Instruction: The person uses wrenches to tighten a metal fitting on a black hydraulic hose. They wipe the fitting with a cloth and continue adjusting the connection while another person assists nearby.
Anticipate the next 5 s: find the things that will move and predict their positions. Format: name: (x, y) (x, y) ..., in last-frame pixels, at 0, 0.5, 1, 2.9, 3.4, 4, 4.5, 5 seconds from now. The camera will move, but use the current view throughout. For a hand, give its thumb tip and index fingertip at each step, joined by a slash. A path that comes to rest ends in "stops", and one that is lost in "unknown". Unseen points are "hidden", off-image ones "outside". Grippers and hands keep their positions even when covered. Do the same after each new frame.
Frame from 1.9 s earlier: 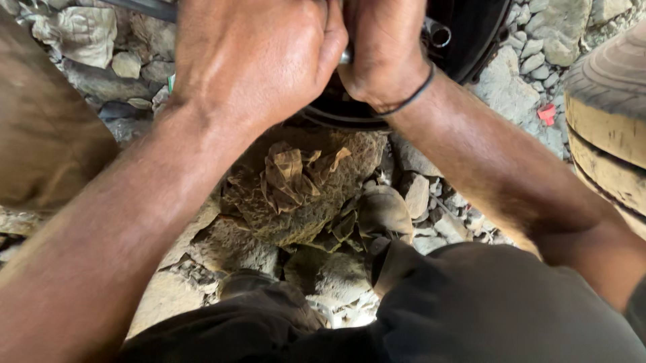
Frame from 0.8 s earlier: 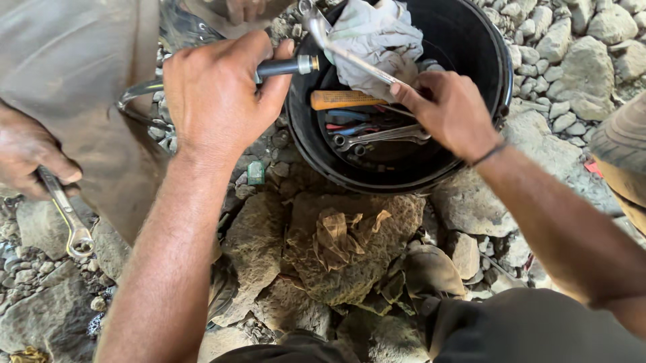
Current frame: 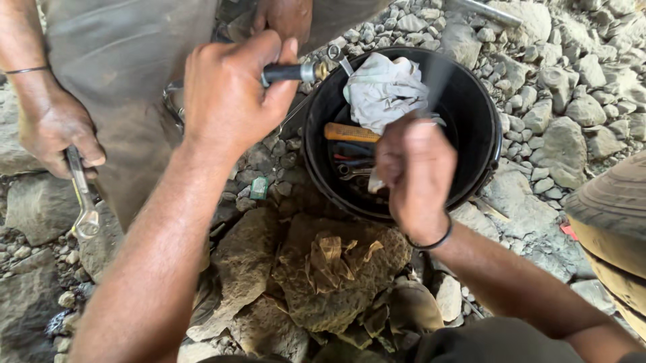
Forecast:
black hydraulic hose: (176, 86) (175, 85) (183, 86) (327, 100) hidden hidden hidden hidden
long offset ring wrench: (429, 101) (339, 104) (455, 115) hidden hidden (376, 121) stops
left hand: (288, 51)/(263, 78) (284, 63)/(286, 66) (287, 54)/(275, 72) (341, 118)/(327, 99) unknown
right hand: (415, 136)/(395, 163) (373, 148)/(363, 171) (385, 152)/(367, 166) (360, 129)/(367, 111) unknown

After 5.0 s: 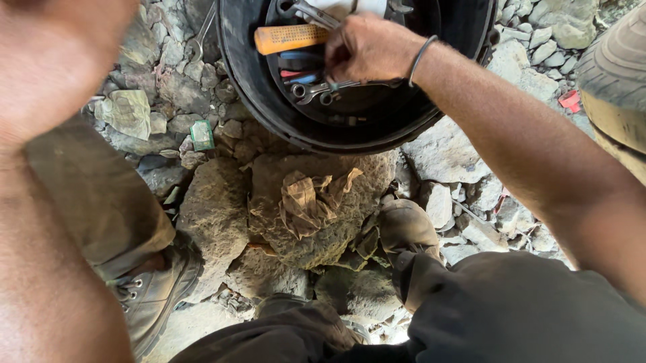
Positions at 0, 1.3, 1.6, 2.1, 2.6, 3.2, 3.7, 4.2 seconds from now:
threaded metal fitting: (331, 83) (328, 21) outside outside outside outside (303, 4) (288, 13)
left hand: (186, 7)/(174, 16) (291, 33)/(274, 10) (261, 0)/outside (251, 33)/outside (252, 37)/outside (260, 29)/outside (258, 31)/outside (262, 45)/(236, 1)
right hand: (336, 78)/(334, 72) (337, 4)/(313, 0) outside (315, 4)/outside (306, 13)/outside outside outside/(332, 25) outside/(324, 49)

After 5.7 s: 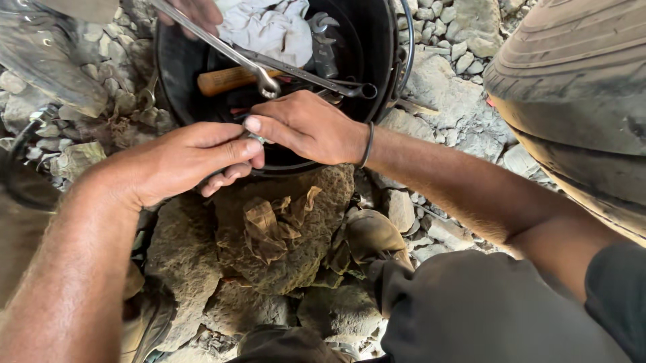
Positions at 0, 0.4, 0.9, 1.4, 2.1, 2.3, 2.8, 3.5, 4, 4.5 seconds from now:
black hydraulic hose: (25, 200) (88, 177) (28, 227) (51, 222) (43, 213) (58, 202) (22, 193) outside outside (27, 38)
threaded metal fitting: (252, 134) (268, 129) (266, 138) (271, 125) (238, 118) (238, 109) (139, 2) outside outside outside
long offset ring wrench: (291, 70) (291, 70) (291, 70) (291, 70) (291, 70) (291, 70) (280, 70) (263, 4) (231, 15) (232, 39)
shiny offset ring wrench: (207, 37) (205, 81) (214, 94) (214, 88) (223, 68) (223, 60) (236, 101) stops
left hand: (261, 143)/(262, 170) (259, 140)/(243, 113) (263, 148)/(268, 169) (277, 140)/(260, 120) (253, 128)/(241, 126) (252, 121)/(225, 118) (157, 44)/(167, 55) (105, 27)/(124, 42) (11, 16)/(68, 41) (26, 45)/(89, 73)
right hand: (254, 126)/(260, 135) (250, 111)/(274, 142) (262, 135)/(283, 132) (258, 103)/(278, 132) (236, 97)/(248, 119) (235, 88)/(244, 115) (298, 58)/(313, 49) (271, 1)/(292, 44) (253, 28)/(263, 72) (240, 43)/(245, 77)

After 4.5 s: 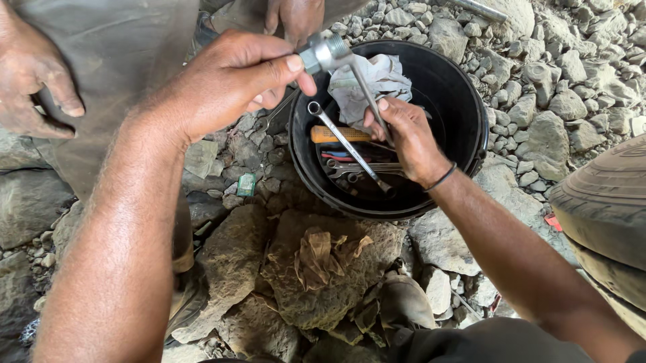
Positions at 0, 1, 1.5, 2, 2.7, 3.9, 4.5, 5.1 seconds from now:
black hydraulic hose: (295, 63) (289, 43) (301, 54) (304, 46) hidden (234, 77) (217, 79) (198, 72)
threaded metal fitting: (333, 49) (322, 24) (328, 39) (329, 35) (332, 58) (357, 102) (349, 97) (320, 84)
long offset ring wrench: (368, 99) (364, 101) (343, 116) (329, 120) (334, 153) (335, 108) (325, 102) (286, 175)
shiny offset ring wrench: (349, 148) (349, 148) (349, 148) (349, 148) (349, 148) (349, 148) (348, 125) (385, 89)
left hand: (297, 66)/(305, 90) (293, 50)/(298, 72) (295, 61)/(300, 85) (297, 59)/(301, 57) (321, 54)/(311, 42) (327, 95)/(331, 97) (312, 93)/(322, 89) (268, 78)/(283, 98)
right hand: (381, 103)/(368, 125) (372, 117)/(364, 105) (344, 130)/(338, 98) (334, 137)/(326, 109) (327, 148)/(313, 124) (346, 148)/(336, 145) (353, 132)/(351, 138) (389, 87)/(391, 100)

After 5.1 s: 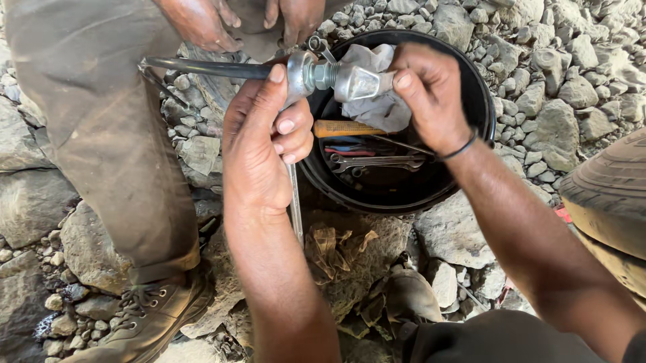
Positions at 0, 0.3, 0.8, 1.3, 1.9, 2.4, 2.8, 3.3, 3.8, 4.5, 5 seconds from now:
black hydraulic hose: (197, 67) (193, 68) (185, 73) (186, 74) (181, 76) (195, 74) (200, 74) (197, 71) (199, 56) (275, 143) hidden
threaded metal fitting: (325, 76) (324, 80) (319, 74) (324, 68) (320, 72) (335, 79) (340, 83) (316, 97) (318, 103) (392, 16) hidden
long offset ring wrench: (292, 171) (290, 173) (290, 174) (293, 172) (292, 175) (293, 177) (295, 178) (283, 102) (298, 157) (344, 37) (315, 38)
shiny offset ring wrench: (394, 79) (399, 50) (369, 113) (447, 85) (396, 95) (403, 56) (393, 71) (347, 137) (331, 169) (452, 73) (507, 72)
left hand: (270, 71)/(287, 92) (270, 78)/(288, 88) (265, 76)/(283, 85) (267, 72)/(284, 81) (263, 76)/(280, 89) (274, 79)/(291, 88) (283, 80)/(305, 88) (249, 72)/(282, 123) (262, 80)/(305, 104) outside outside/(367, 4)
right hand: (398, 76)/(400, 89) (391, 62)/(405, 63) (391, 98)/(377, 134) (449, 61)/(432, 65) (414, 86)/(407, 117) (390, 59)/(399, 68) (380, 87)/(393, 79) (365, 142)/(383, 177) (360, 160)/(352, 202) (452, 62)/(431, 107) (511, 62)/(453, 111)

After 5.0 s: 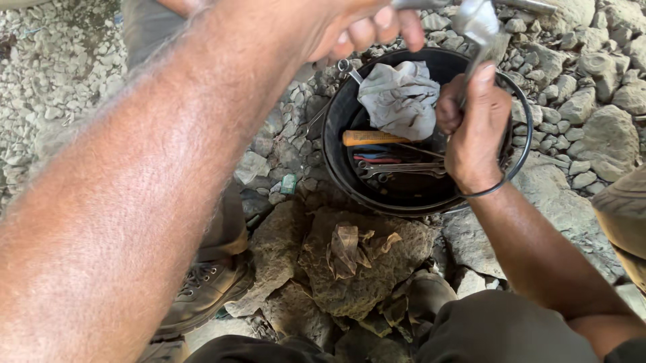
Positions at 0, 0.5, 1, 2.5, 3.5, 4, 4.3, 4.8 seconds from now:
threaded metal fitting: hidden hidden hidden (481, 35) (447, 77) (467, 60) (478, 51) (496, 36)
long offset ring wrench: (325, 57) (298, 59) hidden (396, 124) (374, 117) (389, 115) (418, 118) (449, 72)
shiny offset ring wrench: (469, 76) (502, 73) (460, 84) (522, 91) (480, 119) (503, 102) (490, 122) (486, 110)
left hand: outside/(372, 28) (362, 42)/(357, 65) (387, 14)/(394, 35) (430, 46)/(433, 56) (403, 75)/(409, 68) (404, 116)/(390, 148) (439, 104)/(436, 109) (453, 77)/(458, 78)
right hand: (500, 69)/(458, 117) (541, 74)/(488, 117) (485, 82)/(451, 124) (541, 95)/(514, 141) (481, 121)/(490, 154) (516, 85)/(512, 129) (517, 88)/(498, 133) (511, 93)/(484, 143)

